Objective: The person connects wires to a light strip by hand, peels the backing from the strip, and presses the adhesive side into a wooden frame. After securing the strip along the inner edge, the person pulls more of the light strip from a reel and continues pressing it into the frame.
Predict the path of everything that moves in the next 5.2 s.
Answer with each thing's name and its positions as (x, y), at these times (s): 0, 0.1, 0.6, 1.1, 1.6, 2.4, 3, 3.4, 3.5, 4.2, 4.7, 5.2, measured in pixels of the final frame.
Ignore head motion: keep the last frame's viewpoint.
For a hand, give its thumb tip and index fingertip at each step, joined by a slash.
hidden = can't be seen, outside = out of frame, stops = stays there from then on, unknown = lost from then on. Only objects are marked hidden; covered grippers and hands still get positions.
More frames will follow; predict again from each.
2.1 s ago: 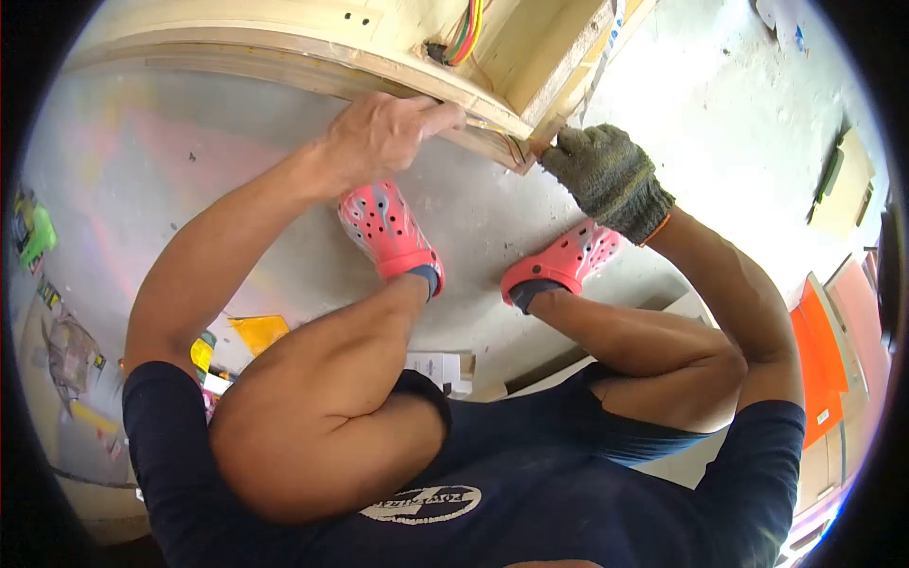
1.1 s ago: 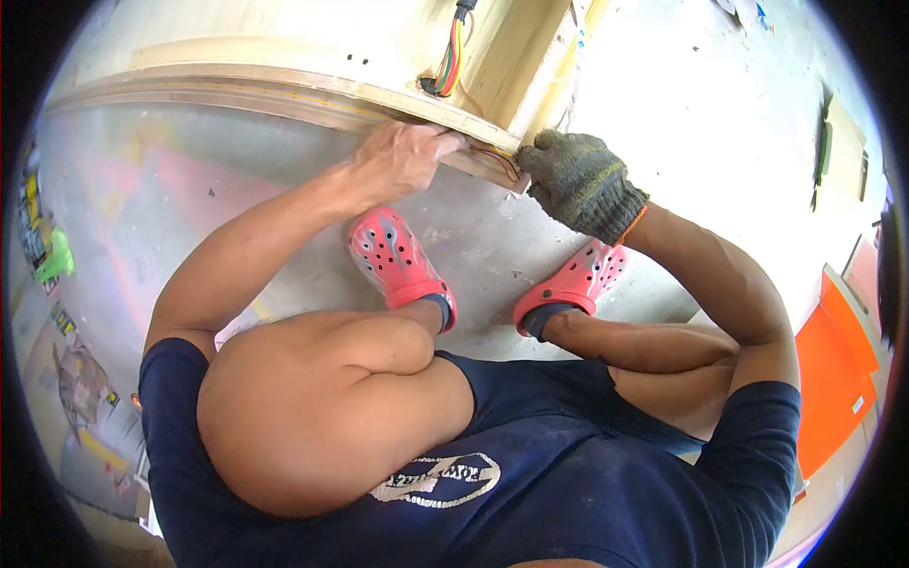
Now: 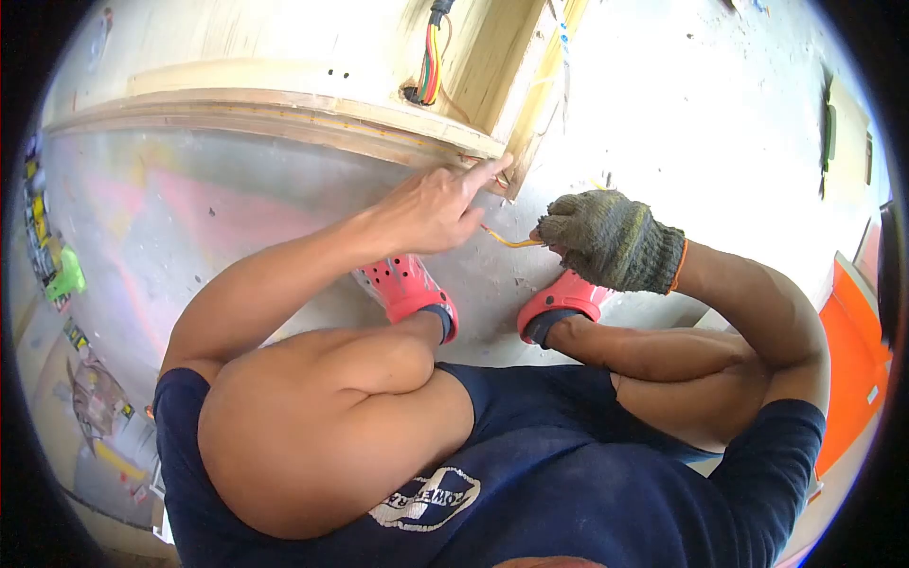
thin yellow, red and black lead wires: (511, 243) (515, 240) (495, 188) (484, 175) (477, 166) stops
left hand: (477, 208)/(500, 170) (495, 201)/(509, 171) (456, 160)/(446, 157) (430, 151)/(428, 151) (433, 152)/(430, 149) (417, 166)/(431, 155) (418, 165)/(431, 156) (421, 165)/(429, 158) (421, 165)/(429, 159) (421, 167)/(433, 155) (407, 179)/(440, 151) (427, 191)/(439, 165)
right hand: (564, 261)/(548, 241) (564, 266)/(547, 246) (558, 239)/(540, 209) (547, 200)/(526, 184) (525, 201)/(504, 181) (532, 204)/(517, 186) (525, 211)/(509, 188) (524, 209)/(507, 188) (523, 209)/(507, 188) (512, 188)/(510, 180) (511, 188)/(516, 182) (514, 188)/(518, 183)

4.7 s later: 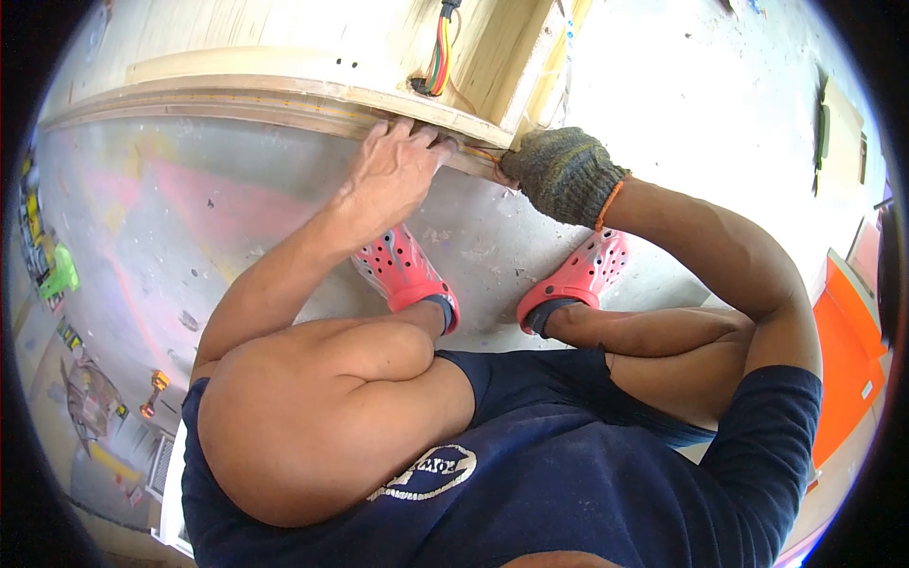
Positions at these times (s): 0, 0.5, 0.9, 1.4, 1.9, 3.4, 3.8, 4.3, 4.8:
left hand: (415, 167)/(447, 141) (435, 179)/(446, 154) (463, 186)/(480, 157) (452, 185)/(465, 149) (430, 169)/(437, 127) (452, 145)/(440, 138) stops
right hand: (516, 177)/(520, 172) (519, 177)/(523, 173) (515, 174)/(519, 171) (525, 177)/(522, 172) (525, 183)/(521, 172) (525, 192)/(515, 177) (527, 191)/(515, 176) (527, 193)/(514, 175) (524, 201)/(513, 175)

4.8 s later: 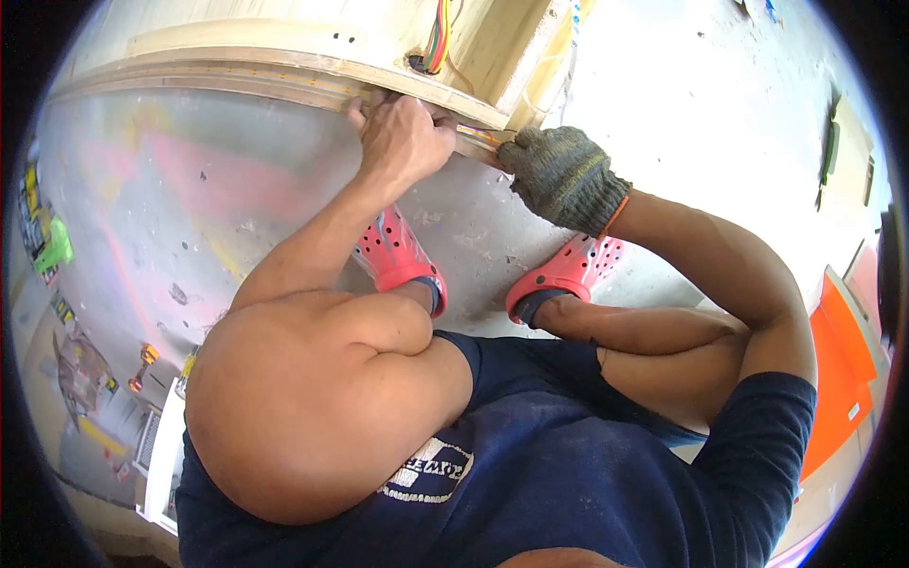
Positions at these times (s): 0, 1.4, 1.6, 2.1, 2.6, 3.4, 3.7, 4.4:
right hand: (519, 186)/(509, 159) (509, 166)/(502, 151) (499, 159)/(503, 144) (519, 156)/(513, 140) (520, 159)/(495, 142) (526, 165)/(502, 147) (528, 174)/(508, 148) (526, 170)/(512, 154)

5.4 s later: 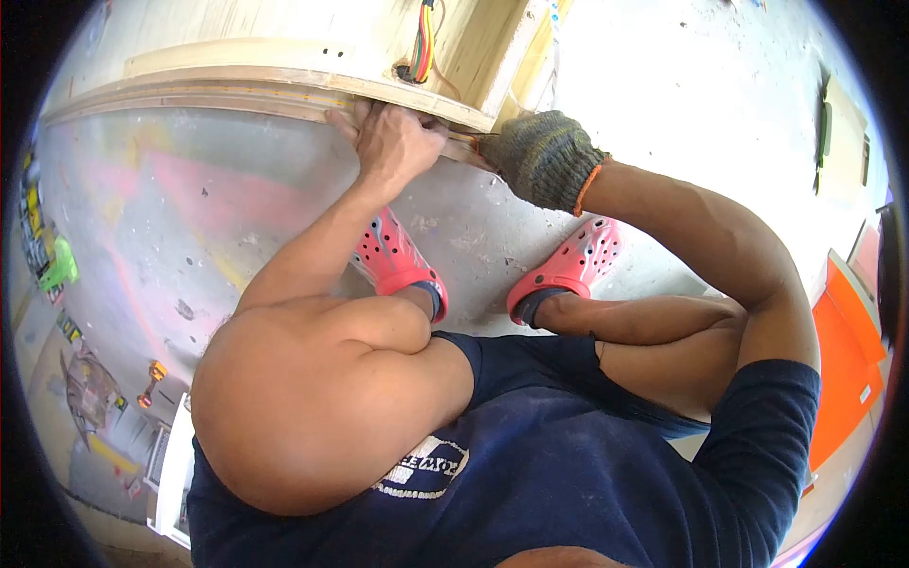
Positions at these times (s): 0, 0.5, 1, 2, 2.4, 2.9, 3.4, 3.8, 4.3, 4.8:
thin yellow, red and black lead wires: (463, 138) (458, 136) (456, 134) (454, 133) (455, 136) (468, 137) (484, 143) (485, 135) (487, 131) (494, 137)
left hand: (440, 128)/(420, 114) (437, 128)/(410, 88) (436, 123)/(412, 87) (431, 125)/(410, 92) (435, 174)/(436, 139) (441, 186)/(452, 134) (457, 182)/(465, 142) (456, 187)/(467, 142) (477, 182)/(485, 138) (477, 186)/(487, 133)
right hand: (509, 166)/(502, 155) (493, 156)/(477, 144) (486, 160)/(471, 141) (487, 156)/(463, 138) (482, 158)/(466, 140) (511, 161)/(487, 145) (521, 158)/(505, 136) (510, 157)/(515, 145) (514, 162)/(517, 155) (521, 146)/(521, 136)

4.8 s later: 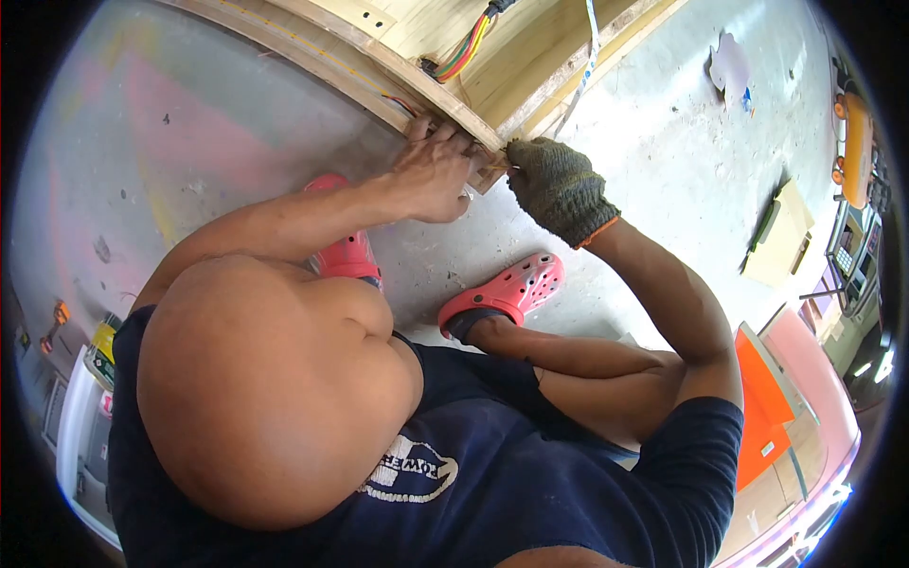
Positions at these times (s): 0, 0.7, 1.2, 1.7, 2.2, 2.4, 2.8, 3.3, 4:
right hand: (515, 172)/(516, 163) (512, 149)/(521, 142) (519, 146)/(525, 144) (534, 133)/(531, 126) (529, 126)/(536, 121) (524, 127)/(533, 124) (521, 125)/(531, 127) stops

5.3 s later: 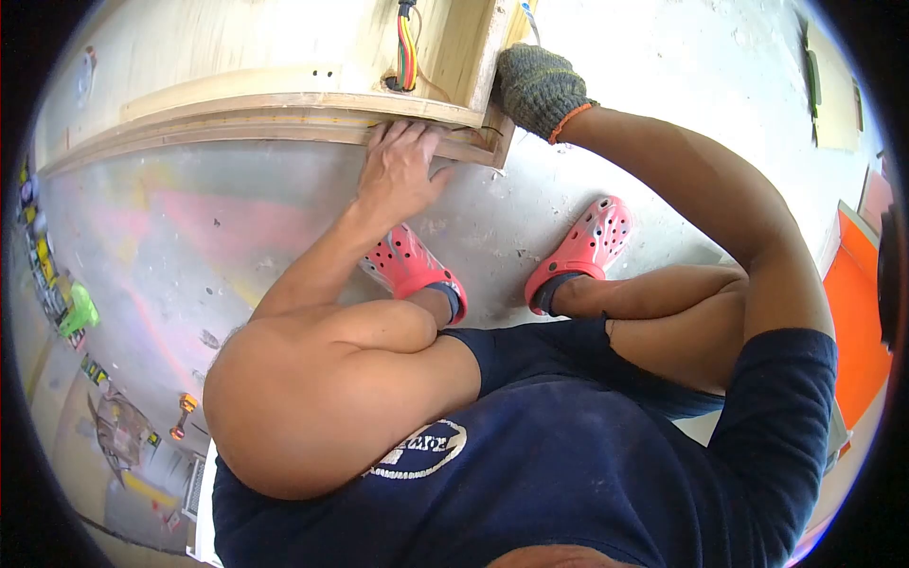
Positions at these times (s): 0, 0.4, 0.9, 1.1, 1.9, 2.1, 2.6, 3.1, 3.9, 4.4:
thin yellow, red and black lead wires: (483, 131) (487, 131) (485, 131) (487, 131) (492, 132) (486, 132) (490, 132) (470, 131) (500, 115) (542, 89)
left hand: (446, 172)/(446, 132) (467, 183)/(484, 145) (463, 183)/(480, 144) (462, 169)/(480, 141) (465, 175)/(478, 145) (451, 179)/(457, 139) (475, 190)/(481, 150) (395, 164)/(390, 124) (473, 187)/(496, 143) outside
right hand: (500, 84)/(509, 83) (501, 85)/(511, 83) (503, 87)/(512, 83) (504, 88)/(514, 83) (502, 84)/(513, 80) (500, 84)/(512, 83) (500, 86)/(511, 85) (503, 98)/(512, 92) (531, 86)/(528, 86) (550, 70)/(525, 74)

